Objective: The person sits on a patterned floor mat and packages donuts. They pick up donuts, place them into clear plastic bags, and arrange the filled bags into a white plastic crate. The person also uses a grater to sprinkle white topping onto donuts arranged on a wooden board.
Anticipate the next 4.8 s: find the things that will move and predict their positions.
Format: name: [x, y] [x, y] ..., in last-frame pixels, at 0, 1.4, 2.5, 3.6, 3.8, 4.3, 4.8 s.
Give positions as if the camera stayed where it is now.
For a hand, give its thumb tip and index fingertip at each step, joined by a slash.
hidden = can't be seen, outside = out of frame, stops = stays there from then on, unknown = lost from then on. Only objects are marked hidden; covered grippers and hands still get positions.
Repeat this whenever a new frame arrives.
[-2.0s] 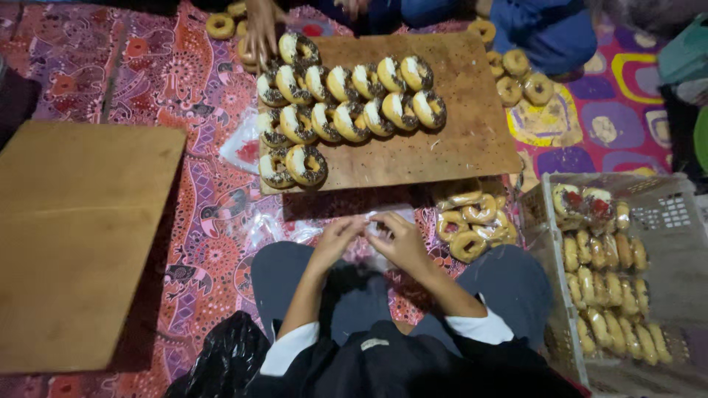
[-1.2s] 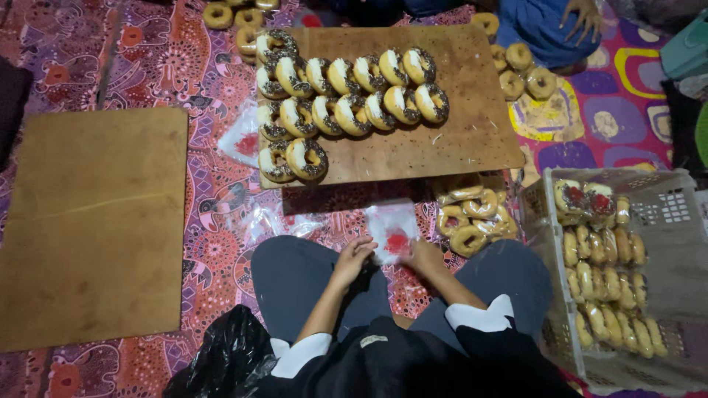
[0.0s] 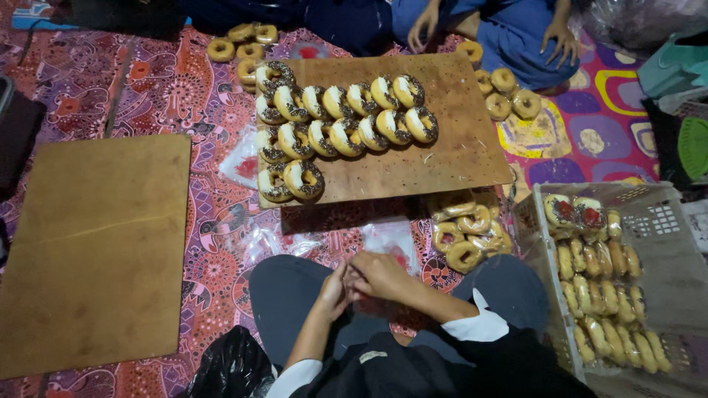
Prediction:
donut with white and chocolate sprinkle topping: [304, 179] [353, 183] [371, 235] [418, 298] [406, 298] [371, 302] [304, 293]
clear plastic bag with red logo: [356, 282] [264, 246] [364, 231] [415, 306] [401, 307] [371, 305] [304, 297]
left hand: [342, 261]/[367, 267] [251, 255]/[270, 238] [362, 229]/[366, 223] [326, 272]/[326, 263] [375, 267]/[377, 264] [343, 274]/[341, 276] [292, 319]/[285, 313]
right hand: [353, 282]/[357, 272] [359, 209]/[386, 167] [394, 240]/[406, 213] [413, 307]/[402, 282] [402, 307]/[392, 283] [376, 268]/[365, 267] [323, 300]/[328, 297]

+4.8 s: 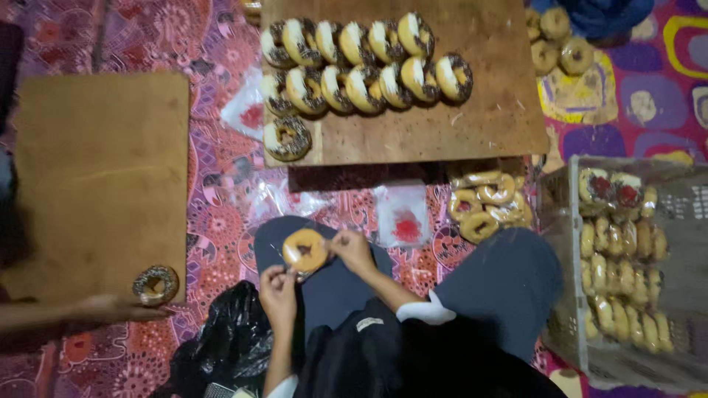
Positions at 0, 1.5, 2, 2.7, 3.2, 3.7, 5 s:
donut with white and chocolate sprinkle topping: [287, 138] [302, 140] [344, 138] [399, 193] [429, 200] [419, 208] [424, 296]
clear plastic bag with red logo: [403, 217] [253, 201] [283, 192] [361, 188] [380, 194] [401, 198] [428, 306]
left hand: [294, 273]/[286, 267] [241, 219]/[253, 210] [270, 201]/[284, 188] [360, 184]/[355, 171] [379, 200]/[373, 181] [393, 200]/[394, 189] [387, 275]/[423, 262]
right hand: [326, 255]/[331, 252] [298, 165]/[326, 113] [339, 164]/[377, 102] [401, 211]/[464, 160] [424, 220]/[498, 178] [411, 235]/[481, 186] [416, 305]/[407, 277]

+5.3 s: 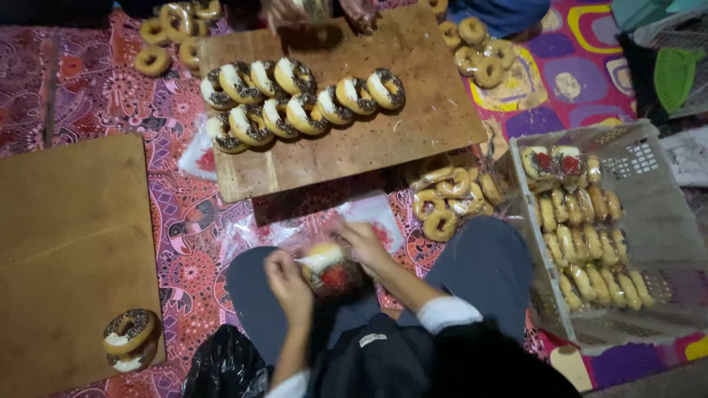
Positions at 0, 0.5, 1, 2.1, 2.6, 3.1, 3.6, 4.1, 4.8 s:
donut with white and chocolate sprinkle topping: [329, 269] [267, 288] hidden [465, 190] stops
donut with white and chocolate sprinkle topping: [386, 88] [386, 88] [386, 88] [350, 96] [397, 136] [380, 200] [378, 195] [360, 196] [397, 280]
clear plastic bag with red logo: [331, 273] [267, 290] hidden [465, 190] stops
clear plastic bag with red logo: [373, 223] [373, 223] [373, 223] [291, 216] [319, 195] [343, 189] [356, 188] [353, 194] [394, 283]
left hand: [286, 256]/[291, 256] [254, 318]/[255, 316] [354, 239]/[347, 218] [275, 224]/[290, 214] [301, 203]/[318, 194] [342, 192]/[336, 184] [349, 187]/[358, 182] [350, 189]/[363, 184] [390, 269]/[395, 260]
right hand: [334, 227]/[324, 230] [281, 281]/[287, 278] [426, 192]/[440, 174] [338, 103]/[390, 69] [381, 154]/[434, 130] [374, 219]/[430, 158] [368, 220]/[422, 156] [375, 209]/[411, 158] [435, 222]/[436, 208]

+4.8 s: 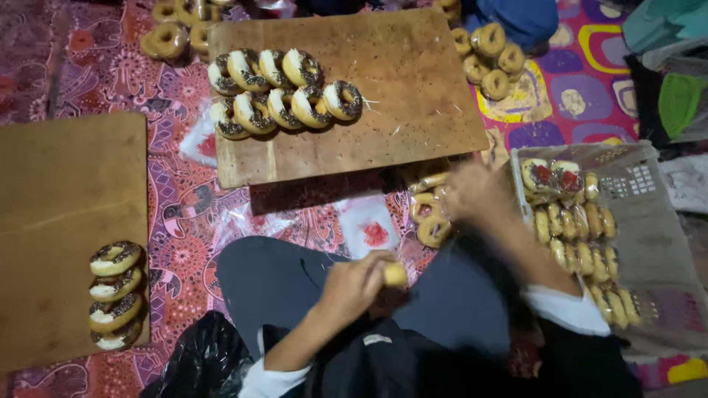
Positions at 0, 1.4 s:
donut with white and chocolate sprinkle topping: [391, 275] [381, 220]
clear plastic bag with red logo: [388, 277] [380, 218]
left hand: [385, 264]/[391, 256] [345, 246]/[339, 230]
right hand: [434, 224]/[437, 211] [378, 219]/[383, 210]

